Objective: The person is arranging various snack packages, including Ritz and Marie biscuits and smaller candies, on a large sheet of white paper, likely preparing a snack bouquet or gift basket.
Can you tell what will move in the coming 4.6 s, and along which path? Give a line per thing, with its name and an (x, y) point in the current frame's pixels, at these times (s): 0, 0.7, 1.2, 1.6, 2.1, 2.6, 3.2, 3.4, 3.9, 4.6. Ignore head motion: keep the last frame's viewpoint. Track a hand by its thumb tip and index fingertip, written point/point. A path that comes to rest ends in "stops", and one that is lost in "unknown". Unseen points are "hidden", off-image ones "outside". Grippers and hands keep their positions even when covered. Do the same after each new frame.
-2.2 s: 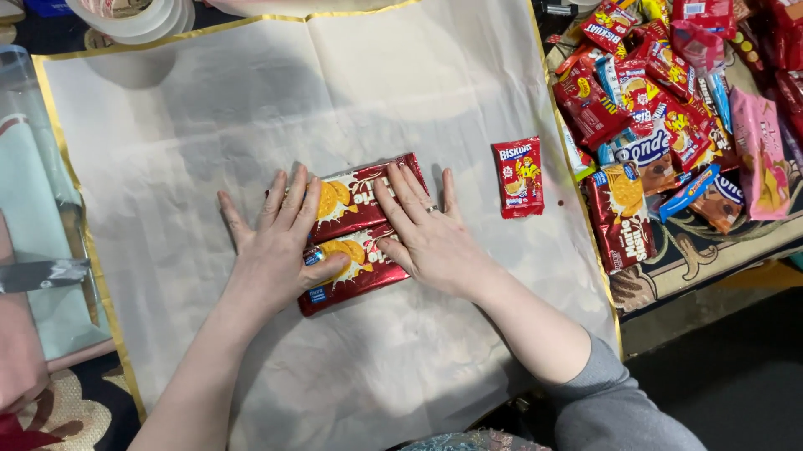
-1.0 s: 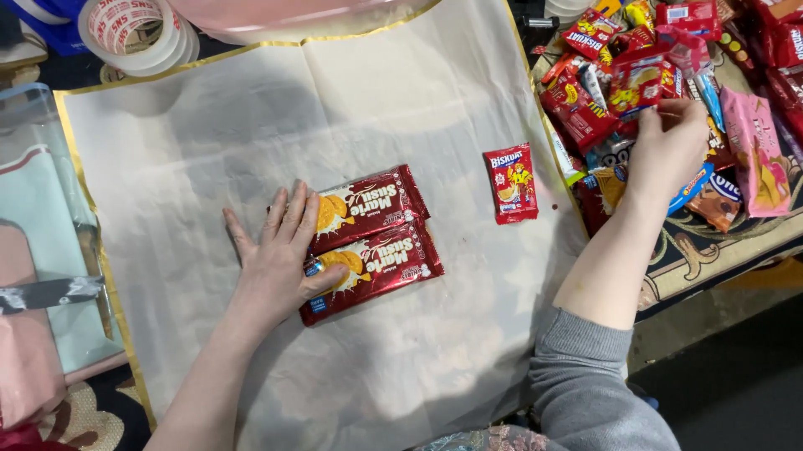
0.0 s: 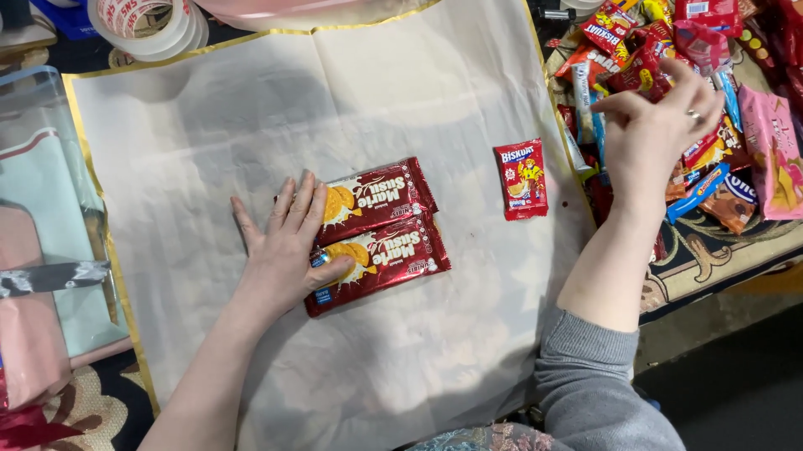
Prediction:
long red Ritz chocolate pack: hidden hidden (627, 82) (512, 132) (503, 134) (505, 129) (505, 129) (557, 80) (480, 77) (481, 100)
thin blue and white wafer stick: (583, 100) hidden hidden (468, 128) (466, 139) (496, 138) (496, 138) (522, 113) (606, 114) (606, 114)
right hand: (611, 105)/(597, 107) (570, 115)/(582, 111) (639, 78)/(638, 79) (476, 140)/(477, 140) (483, 127)/(482, 127) (626, 102)/(645, 108) (557, 107)/(574, 107) (613, 84)/(629, 86) (527, 94)/(537, 91) (558, 108)/(578, 72)

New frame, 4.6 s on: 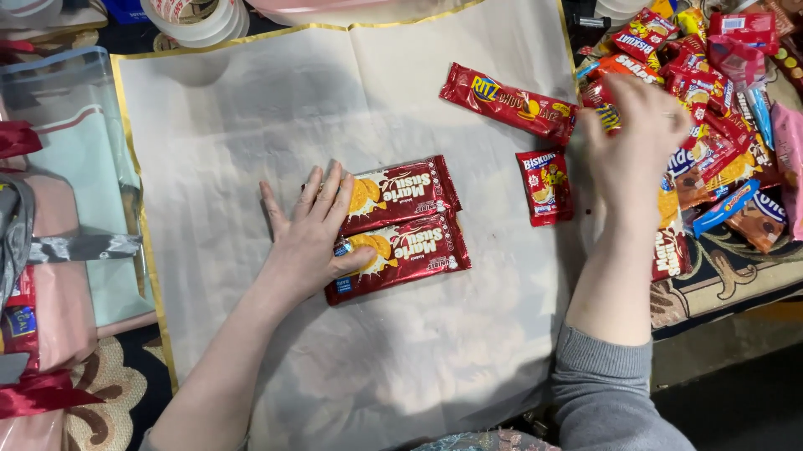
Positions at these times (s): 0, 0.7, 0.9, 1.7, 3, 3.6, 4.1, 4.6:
long red Ritz chocolate pack: (509, 104) (423, 163) (392, 213) (383, 226) stops
left hand: (374, 253)/(349, 177) (314, 197)/(318, 162) (333, 218)/(326, 181) (329, 256)/(325, 221) (345, 254)/(338, 219) (347, 257)/(338, 224) (329, 252)/(322, 221) (317, 239)/(316, 224)
right hand: (586, 115)/(609, 80) (459, 194)/(458, 143) (432, 233)/(423, 181) (446, 243)/(437, 192) (440, 237)/(429, 190) (441, 238)/(433, 193) (452, 213)/(445, 187) (457, 189)/(456, 185)

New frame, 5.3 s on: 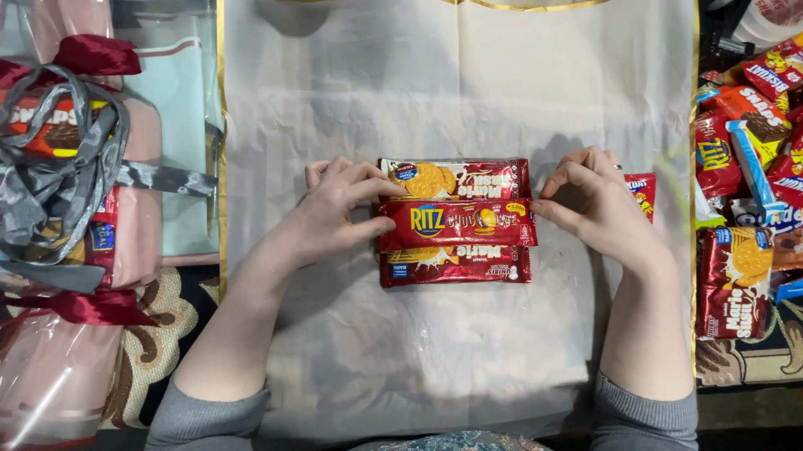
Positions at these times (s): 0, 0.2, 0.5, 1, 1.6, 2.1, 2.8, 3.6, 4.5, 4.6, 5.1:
left hand: (398, 229)/(400, 201) (385, 227)/(389, 207) (397, 242)/(400, 214) (397, 238)/(405, 203) (395, 242)/(399, 177) (396, 250)/(396, 204) (395, 249)/(397, 209) (395, 253)/(397, 209) (404, 243)/(402, 202) (411, 231)/(405, 203) (413, 231)/(406, 206)
right hand: (535, 211)/(542, 196) (528, 242)/(522, 189) (524, 249)/(516, 199) (524, 247)/(518, 201) (523, 243)/(518, 180) (523, 255)/(516, 198) (522, 249)/(514, 202) (523, 258)/(516, 201) (519, 245)/(515, 194) (516, 239)/(512, 199) (511, 240)/(508, 207)

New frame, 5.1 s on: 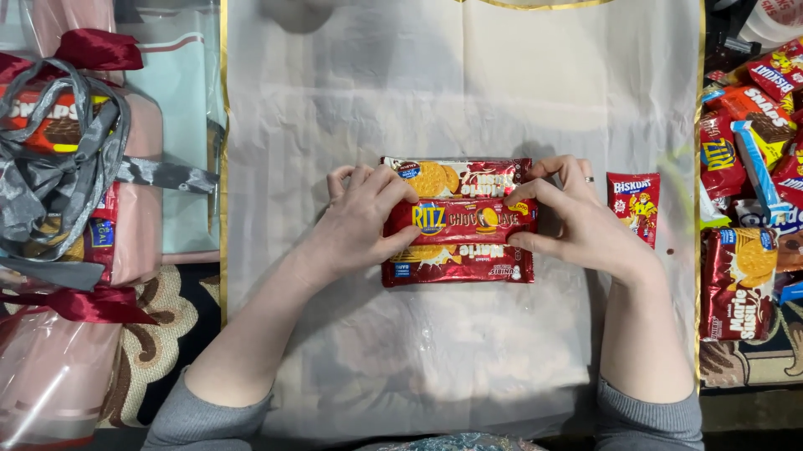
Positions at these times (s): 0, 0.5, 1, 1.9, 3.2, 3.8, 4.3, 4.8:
left hand: (416, 230)/(409, 205) (410, 235)/(407, 209) (394, 212)/(396, 168) (398, 248)/(396, 204) (405, 238)/(406, 207) (406, 237)/(405, 206) (394, 207)/(398, 190) (391, 195)/(397, 187)
right hand: (514, 240)/(511, 206) (520, 237)/(515, 201) (526, 226)/(522, 164) (522, 248)/(522, 191) (518, 242)/(516, 198) (527, 237)/(521, 196) (622, 199)/(652, 165) (620, 201)/(636, 176)

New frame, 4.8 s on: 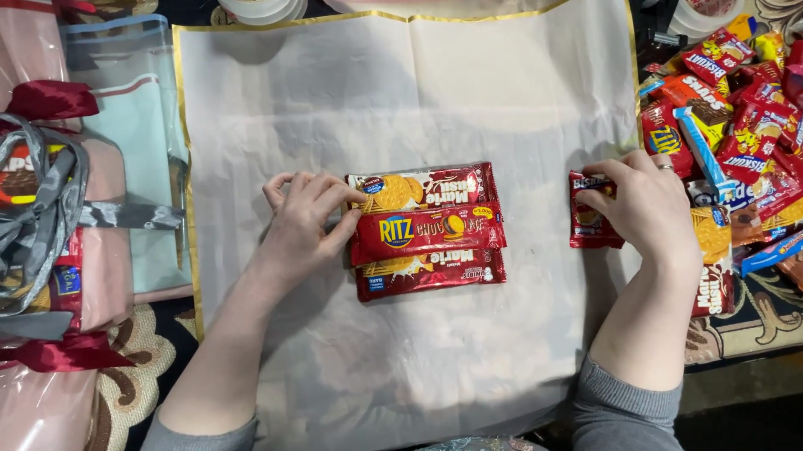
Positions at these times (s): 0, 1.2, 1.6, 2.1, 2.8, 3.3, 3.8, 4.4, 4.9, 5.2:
small red Biskuat packet: (595, 209) (596, 191) stops
brown and blue Ronde snack packet: (734, 203) hidden hidden (706, 183) (737, 175) (705, 193) stops
left hand: (356, 213)/(360, 205) (333, 192)/(337, 187) stops
right hand: (580, 195)/(593, 169) (751, 167)/outside (746, 157)/outside (745, 191)/(776, 184) (798, 173)/outside (791, 181)/outside (766, 173)/(778, 181) (788, 57)/(801, 39) (775, 61)/(802, 54) outside

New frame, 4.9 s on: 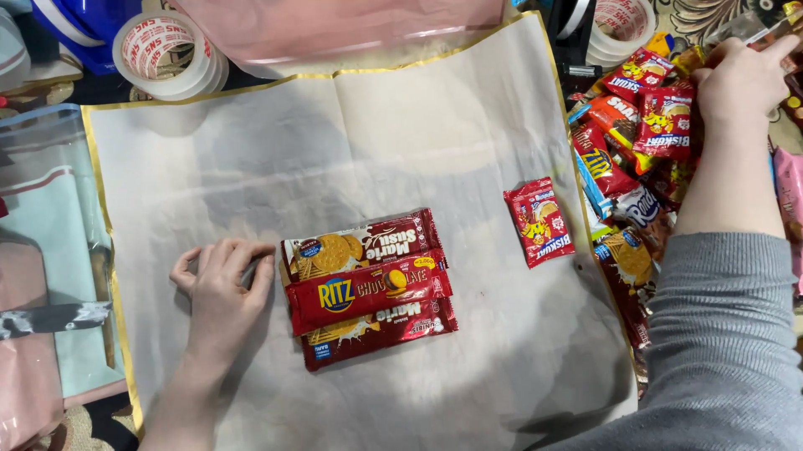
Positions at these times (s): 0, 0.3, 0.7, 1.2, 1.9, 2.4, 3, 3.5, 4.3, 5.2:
small red Biskuat packet: hidden hidden (681, 161) (430, 226) (279, 336) (315, 294) (211, 339) (211, 313) (183, 327) (183, 327)
pink Ronde snack packet: (735, 111) (735, 111) (735, 111) (735, 111) (735, 111) (735, 111) (735, 111) (709, 147) (674, 197) (387, 272)
left hand: (270, 260)/(275, 254) (268, 258)/(272, 253) (265, 259)/(271, 256) (273, 273)/(283, 265) (286, 290)/(282, 273) (275, 277)/(278, 272) (237, 269)/(230, 254) (207, 261)/(222, 250) (262, 275)/(267, 267) (310, 304)/(306, 288)
right hand: (698, 70)/(722, 62) (763, 59)/(758, 47) (677, 180)/(674, 164) (490, 211)/(494, 185) (378, 279)/(377, 261) (398, 280)/(404, 268) (386, 284)/(377, 266) (656, 190)/(653, 167) (672, 211)/(699, 198) (403, 297)/(426, 220)

